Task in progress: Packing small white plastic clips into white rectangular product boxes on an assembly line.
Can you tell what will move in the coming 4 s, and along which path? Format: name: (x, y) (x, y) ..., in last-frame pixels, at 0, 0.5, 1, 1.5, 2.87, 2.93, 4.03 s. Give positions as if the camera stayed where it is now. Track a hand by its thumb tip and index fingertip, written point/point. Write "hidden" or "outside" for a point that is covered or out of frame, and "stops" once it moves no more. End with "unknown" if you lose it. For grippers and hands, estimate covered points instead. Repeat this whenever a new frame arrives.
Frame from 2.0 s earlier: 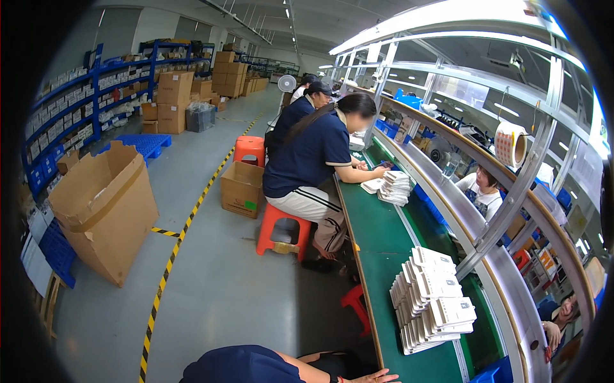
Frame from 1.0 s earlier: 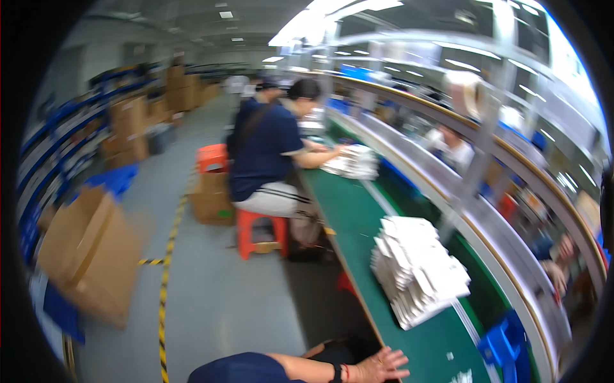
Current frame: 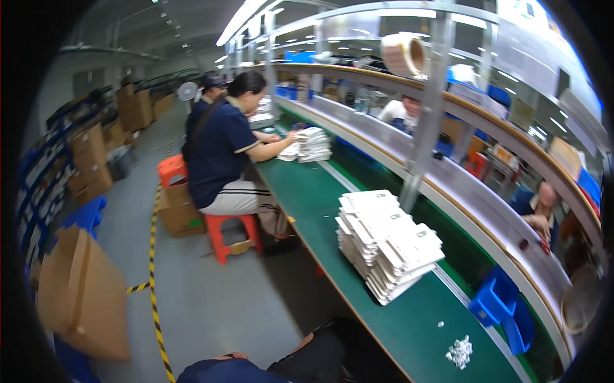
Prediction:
left hand: (245, 366)/(245, 362) (288, 339)/(286, 339) (328, 288)/(324, 289) (336, 295)/(338, 299) (338, 322)/(336, 319) (341, 319)/(338, 319) (243, 349)/(241, 349)
right hand: outside (457, 372)/(460, 370) (292, 336)/(296, 323) (307, 339)/(315, 328) (309, 343)/(322, 341) (309, 343)/(322, 341) (370, 333)/(376, 335)

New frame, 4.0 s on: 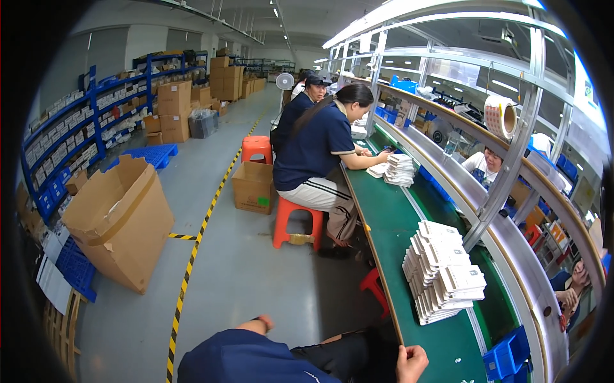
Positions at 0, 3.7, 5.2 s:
left hand: (269, 327)/(267, 327) (236, 332)/(232, 333) (230, 339)/(230, 343)

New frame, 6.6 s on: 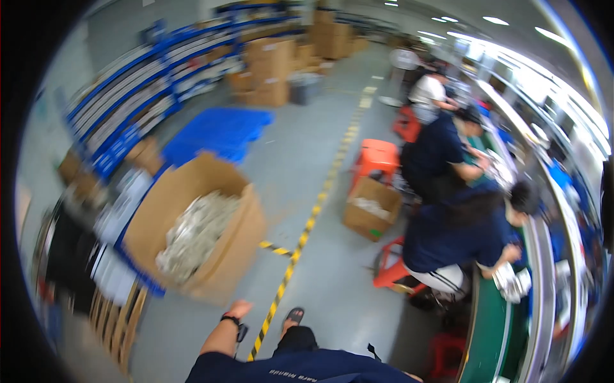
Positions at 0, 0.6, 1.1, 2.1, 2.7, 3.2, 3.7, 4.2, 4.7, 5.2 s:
large open cardboard carton: (197, 230) (215, 218) (211, 219) (253, 249) (295, 269) (297, 268) (306, 285) (329, 306) (340, 317) (340, 317)
left hand: (251, 306)/(245, 313) (226, 260)/(222, 259) (227, 260)/(222, 261) (282, 288)/(276, 286) (302, 296)/(298, 294) (292, 303)/(290, 300) (299, 327)/(292, 324) (321, 333)/(312, 332) outside outside
right hand: (390, 380)/(380, 377) (341, 378)/(339, 377) (343, 382)/(339, 382) outside outside outside outside outside outside outside

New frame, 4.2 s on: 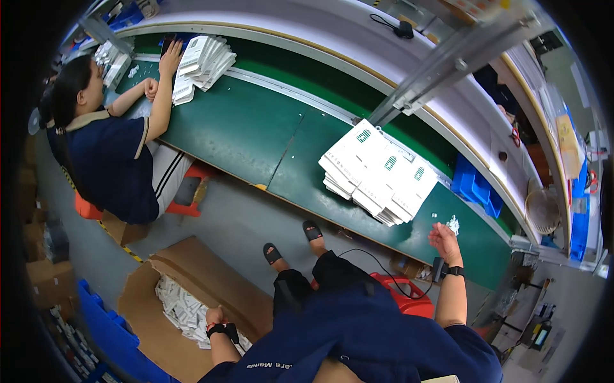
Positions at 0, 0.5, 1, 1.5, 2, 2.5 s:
large open cardboard carton: (192, 304) (187, 321) stops
stack of white product boxes: (352, 157) (352, 157) (355, 155) (345, 152) (230, 209) (186, 310)
left hand: (222, 304)/(222, 309) (313, 193)/(315, 189) (340, 182)/(334, 168) (330, 171)/(332, 161) (240, 226)/(238, 211) (205, 314)/(205, 307)
right hand: (439, 225)/(434, 228) (435, 204)/(443, 197) (442, 206)/(444, 199) (447, 198)/(447, 193) (453, 172)/(451, 167) (434, 144)/(431, 138)

